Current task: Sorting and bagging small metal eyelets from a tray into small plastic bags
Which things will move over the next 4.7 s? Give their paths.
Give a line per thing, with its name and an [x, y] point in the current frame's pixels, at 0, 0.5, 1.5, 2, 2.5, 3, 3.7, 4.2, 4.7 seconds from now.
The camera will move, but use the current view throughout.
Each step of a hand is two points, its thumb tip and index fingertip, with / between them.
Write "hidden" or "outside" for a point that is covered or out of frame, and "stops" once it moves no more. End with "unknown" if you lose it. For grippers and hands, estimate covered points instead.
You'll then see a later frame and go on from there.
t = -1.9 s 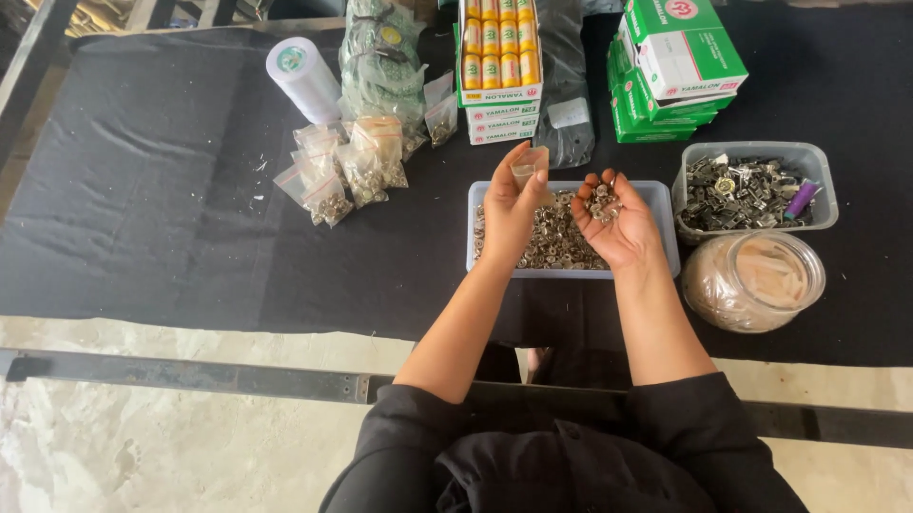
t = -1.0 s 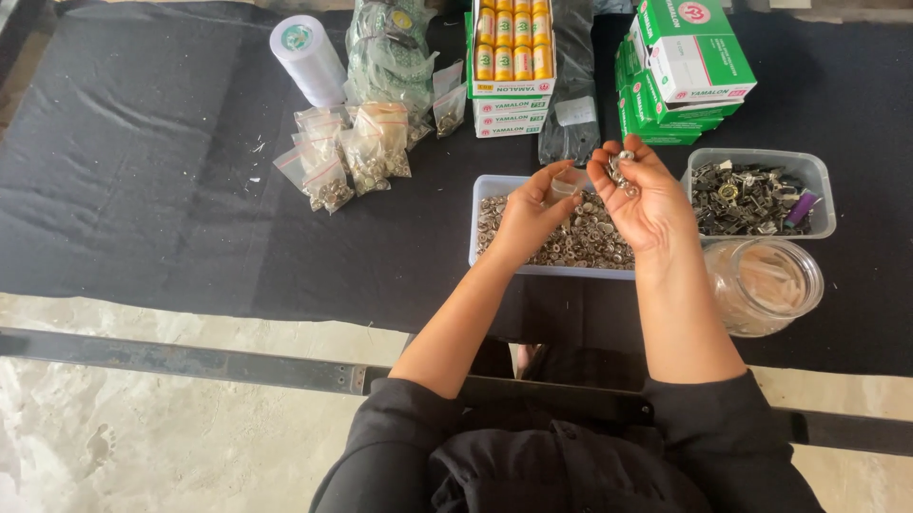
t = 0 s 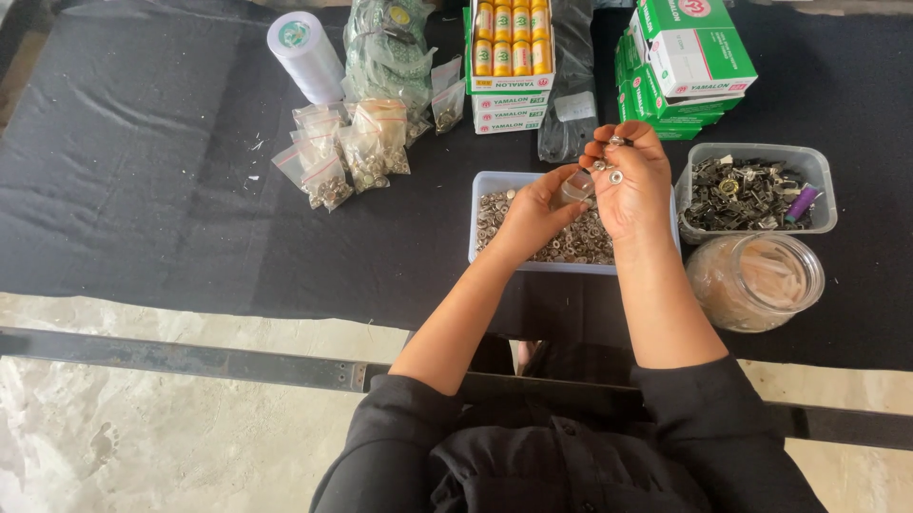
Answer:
yellowish small zip bag: [575, 190] [575, 190] [574, 190] [575, 189] [576, 189] [579, 190] [561, 189] [593, 205] [604, 217]
left hand: [587, 211]/[582, 172] [585, 211]/[579, 171] [585, 209]/[580, 170] [589, 209]/[581, 169] [589, 209]/[582, 169] [591, 211]/[585, 171] [551, 176]/[556, 136] [592, 241]/[599, 203] [593, 258]/[598, 237]
right hand: [606, 149]/[619, 133] [604, 149]/[616, 134] [604, 141]/[614, 132] [647, 125]/[617, 126] [655, 123]/[616, 134] [654, 120]/[607, 128] [644, 153]/[620, 147] [601, 182]/[608, 182] [622, 187]/[625, 190]

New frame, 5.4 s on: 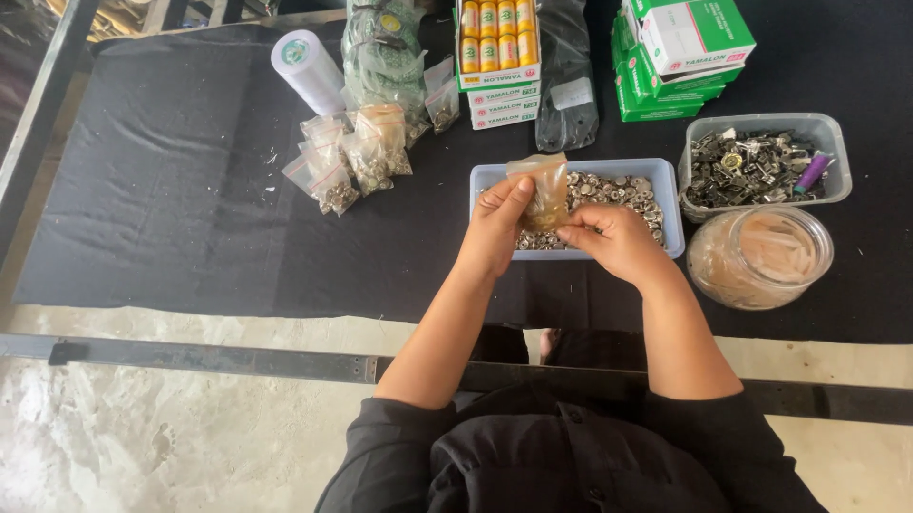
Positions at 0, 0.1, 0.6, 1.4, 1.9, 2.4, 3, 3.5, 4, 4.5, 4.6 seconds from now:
yellowish small zip bag: [541, 192] [538, 194] [370, 211] [322, 187] [339, 182] stops
clear small zip bag: hidden hidden hidden hidden hidden hidden [638, 220] [609, 242] [610, 282] [595, 273] [600, 273]
left hand: [532, 180]/[547, 175] [527, 182]/[540, 176] [365, 211]/[379, 199] [328, 202]/[329, 191] [319, 237]/[280, 221] [395, 213]/[372, 181] [640, 304]/[656, 254] [589, 258]/[582, 255] [600, 268]/[603, 266] [598, 283]/[594, 267] [606, 291]/[604, 269]
right hand: [557, 235]/[565, 237] [558, 233]/[564, 238] [600, 273]/[588, 253] [611, 306]/[596, 288] [798, 279]/[800, 270] [819, 250]/[786, 250] [680, 229]/[673, 227] [659, 249]/[677, 216] [630, 258]/[625, 250] [602, 286]/[600, 271] [598, 298]/[590, 286]

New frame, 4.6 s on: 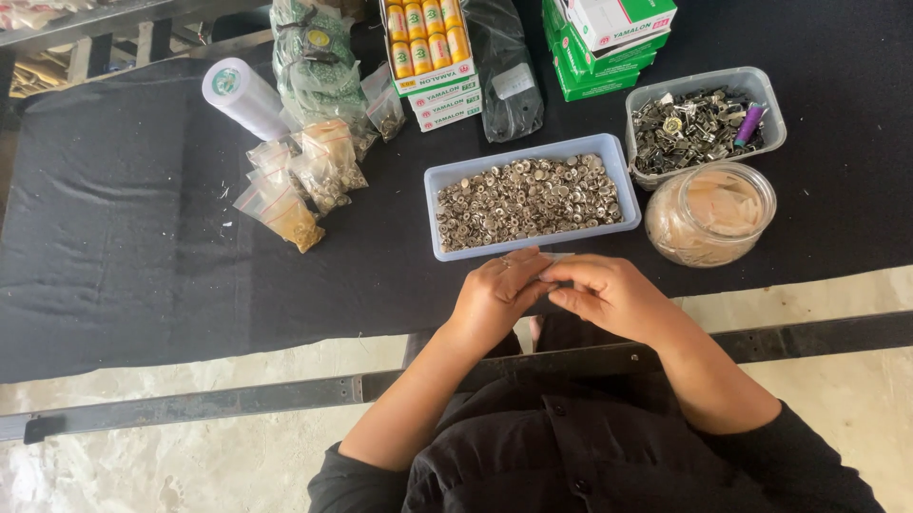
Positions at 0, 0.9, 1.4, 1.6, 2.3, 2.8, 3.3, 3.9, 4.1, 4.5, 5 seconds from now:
clear small zip bag: [551, 264] [479, 251] [467, 173] [480, 180] [491, 191] [501, 186] stops
small bunch of metal eyelets: hidden hidden [534, 204] [541, 184] [541, 180] [536, 153] [526, 157] [528, 161] [526, 164] [523, 163] [521, 155]
left hand: [560, 280]/[555, 259] [487, 261]/[487, 225] [480, 186]/[467, 156] [494, 192]/[478, 163] [508, 211]/[496, 176] [521, 202]/[508, 166] [519, 199]/[500, 166] stops
right hand: [552, 289]/[544, 277] [520, 209]/[503, 188] [537, 216]/[522, 205] [546, 197]/[529, 188] [539, 182]/[528, 169] [531, 158]/[520, 142] [519, 164]/[509, 149] [520, 167]/[511, 153] [520, 167]/[511, 154] [522, 168]/[508, 155] [521, 167]/[503, 153]

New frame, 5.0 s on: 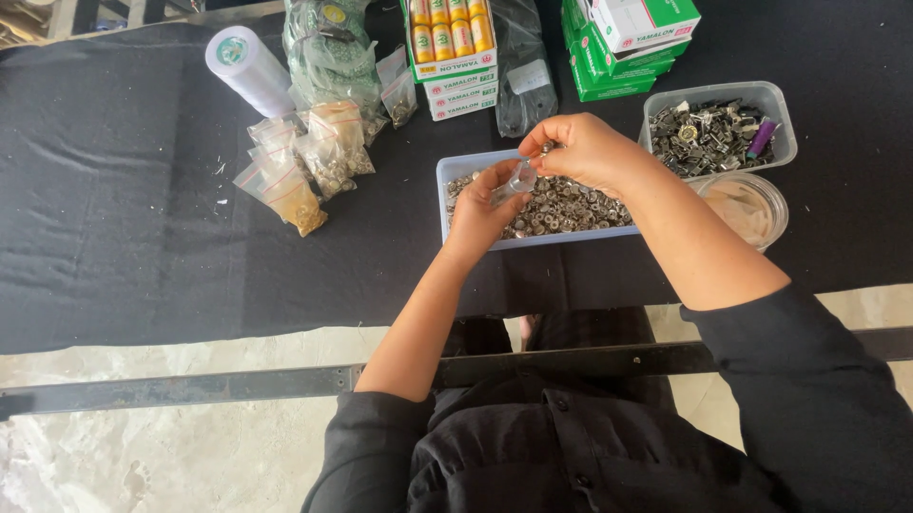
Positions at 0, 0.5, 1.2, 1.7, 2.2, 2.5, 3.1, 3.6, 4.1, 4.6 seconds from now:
clear small zip bag: [515, 182] [513, 182] [511, 186] [496, 168] [503, 173] [507, 178] [518, 181] [515, 182] [511, 181] [501, 188]
small bunch of metal eyelets: hidden hidden hidden [564, 206] [561, 189] [561, 185] [542, 161] hidden hidden hidden
left hand: [534, 199]/[520, 167] [531, 198]/[517, 165] [530, 196]/[513, 165] [508, 180]/[493, 148] [516, 188]/[499, 152] [524, 192]/[507, 156] [532, 199]/[518, 161] [530, 197]/[514, 162] [529, 196]/[509, 169] [533, 194]/[515, 161]
right hand: [542, 165]/[524, 151] [543, 166]/[521, 152] [543, 171]/[509, 166] [557, 219]/[553, 201] [561, 193]/[551, 178] [564, 184]/[552, 169] [546, 163]/[535, 147] [540, 168]/[518, 165] [535, 172]/[492, 161] [500, 159]/[478, 130]

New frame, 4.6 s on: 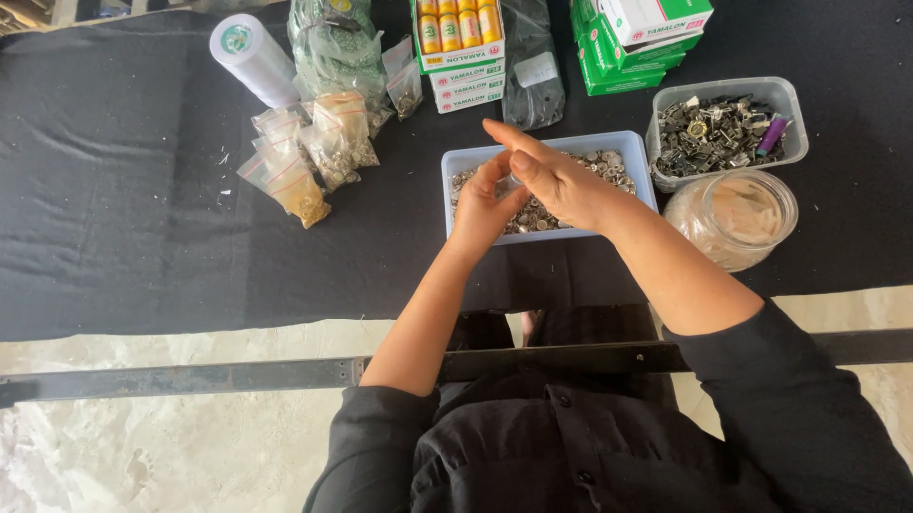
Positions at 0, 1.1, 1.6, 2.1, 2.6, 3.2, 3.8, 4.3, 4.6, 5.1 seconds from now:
clear small zip bag: [508, 182] [547, 191] [456, 210] [346, 171] [329, 168] stops
clear small zip bag: hidden hidden hidden hidden hidden [642, 182] [567, 203] [567, 202] [563, 245] [535, 314]
left hand: [540, 190]/[522, 155] [565, 223]/[562, 195] [453, 218]/[468, 210] [344, 180]/[335, 163] [310, 153]/[319, 135] [553, 267]/[570, 239] [545, 196]/[559, 166] [561, 216]/[557, 191] [571, 253]/[576, 225] [557, 342]/[569, 299]
right hand: [508, 152]/[486, 123] [542, 171]/[559, 166] [631, 224]/[628, 210] [734, 229]/[720, 193] [726, 216]/[717, 210] [688, 186]/[686, 174] [575, 238]/[575, 225] [614, 229]/[618, 204] [569, 269]/[558, 245] [549, 320]/[551, 332]

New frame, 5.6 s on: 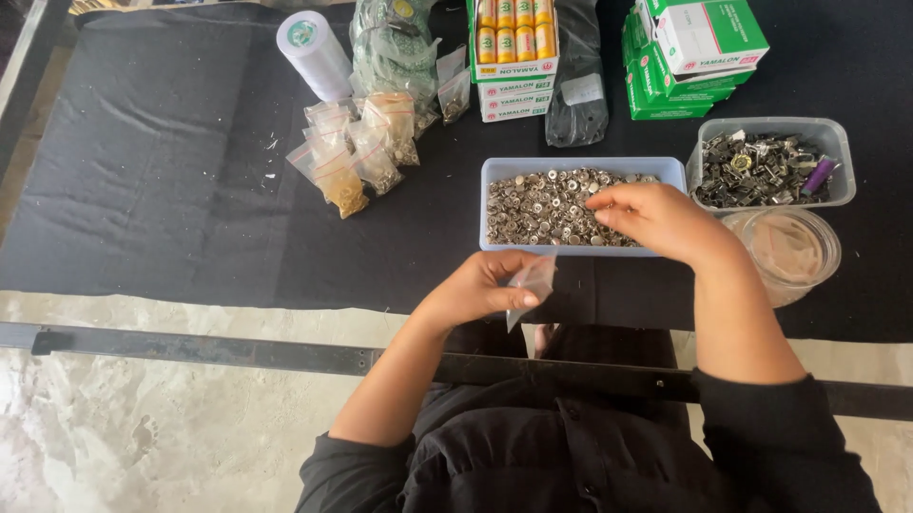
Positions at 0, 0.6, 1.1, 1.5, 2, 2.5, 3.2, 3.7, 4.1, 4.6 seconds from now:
clear small zip bag: [531, 286] [534, 270] [529, 299] [535, 319] [539, 338] [515, 253] [524, 174] [539, 186] [547, 193] [553, 197]
handful of metal eyelets: hidden hidden hidden hidden hidden hidden hidden [591, 210] [612, 200] [620, 195]
left hand: [542, 303]/[554, 269] [552, 288]/[556, 250] [559, 322]/[562, 300] [573, 313]/[573, 312] [555, 337]/[572, 320] [521, 265]/[526, 217] [529, 180]/[519, 151] [555, 206]/[540, 169] [566, 215]/[552, 177] [571, 223]/[556, 186]
right hand: [600, 215]/[588, 203] [557, 269]/[551, 256] [559, 302]/[545, 295] [564, 301]/[548, 301] [564, 335]/[553, 336] [623, 228]/[621, 219] [583, 209]/[574, 193] [595, 216]/[580, 210] [619, 183]/[605, 177] [634, 179]/[618, 170]

